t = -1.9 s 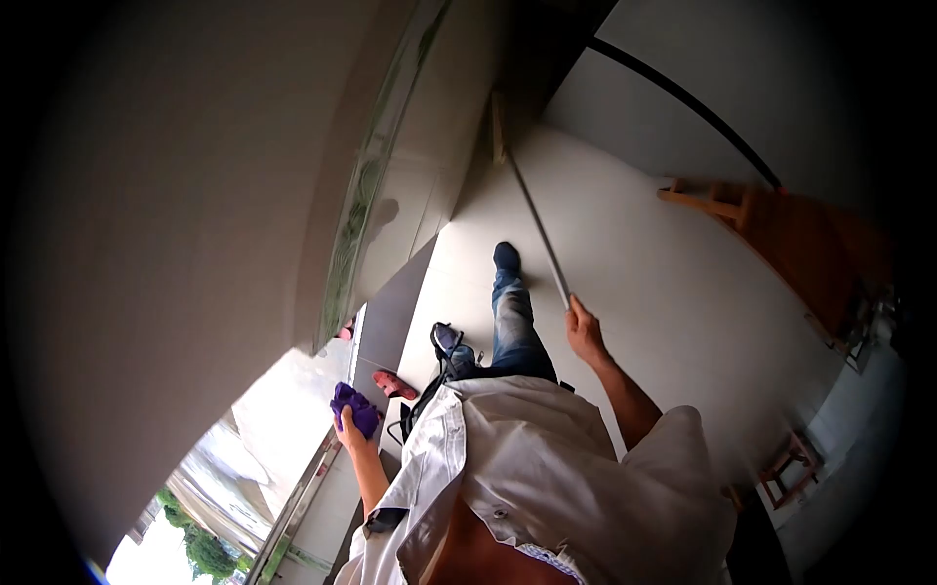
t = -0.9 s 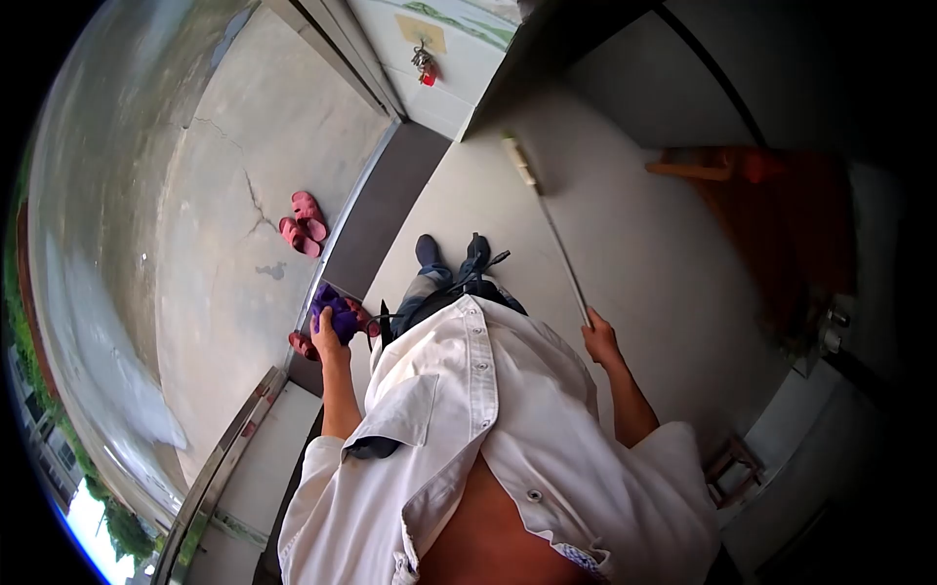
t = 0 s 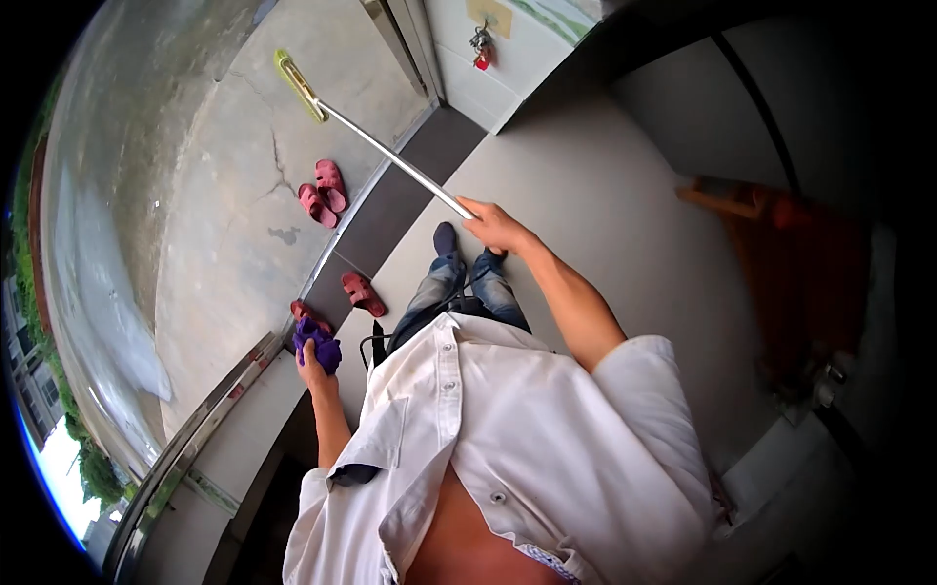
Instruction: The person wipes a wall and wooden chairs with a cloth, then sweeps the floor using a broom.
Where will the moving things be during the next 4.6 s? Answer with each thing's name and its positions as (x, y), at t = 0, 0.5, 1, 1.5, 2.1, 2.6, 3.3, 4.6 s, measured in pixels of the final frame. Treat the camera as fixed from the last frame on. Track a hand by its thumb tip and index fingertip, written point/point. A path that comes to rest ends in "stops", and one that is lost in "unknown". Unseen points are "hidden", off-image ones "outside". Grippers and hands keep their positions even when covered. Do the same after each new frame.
broom with metal handle and green bristles: (372, 140) (614, 332) (440, 183) (486, 217) (659, 365) (718, 288) (737, 267) (715, 282)
purple cloth: (318, 344) (347, 303) (328, 350) (336, 297) (387, 271) (439, 282) (494, 268) (499, 240)
left hand: (310, 339)/(308, 331) (340, 298)/(333, 293) (319, 344)/(316, 337) (327, 290)/(331, 285) (389, 260)/(384, 257) (444, 272)/(429, 264) (503, 258)/(482, 246) (506, 230)/(490, 221)
right hand: (474, 229)/(464, 206) (606, 379)/(604, 378) (478, 237)/(474, 235) (572, 316)/(564, 287) (650, 367)/(651, 369) (700, 302)/(699, 304) (723, 294)/(727, 289) (696, 326)/(697, 319)

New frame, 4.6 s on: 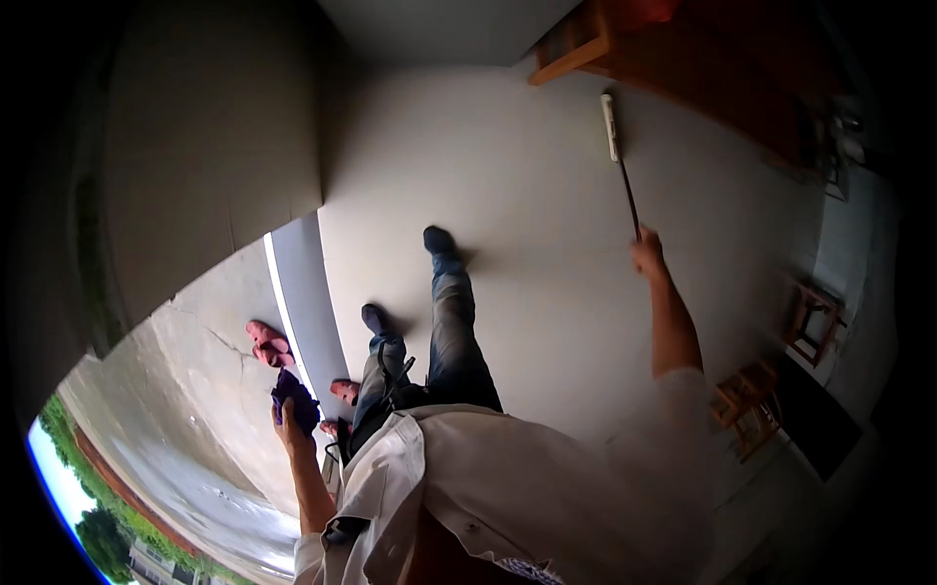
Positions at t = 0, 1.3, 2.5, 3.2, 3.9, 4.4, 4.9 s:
broom with metal handle and green bristles: (624, 173) (509, 383) (214, 388) (228, 368) (356, 440) (489, 256) (351, 197)
purple cloth: (296, 402) (279, 439) (269, 470) (273, 472) (253, 429) (270, 432) (291, 462)
left hand: (287, 398)/(284, 387) (272, 437)/(274, 428) (261, 470)/(262, 464) (265, 471)/(266, 466) (243, 428)/(243, 417) (261, 435)/(259, 423) (282, 464)/(282, 455)
right hand: (633, 250)/(632, 237) (506, 457)/(514, 439) (288, 413)/(277, 395) (277, 396)/(274, 393) (419, 480)/(420, 480) (503, 307)/(505, 298) (393, 257)/(396, 254)

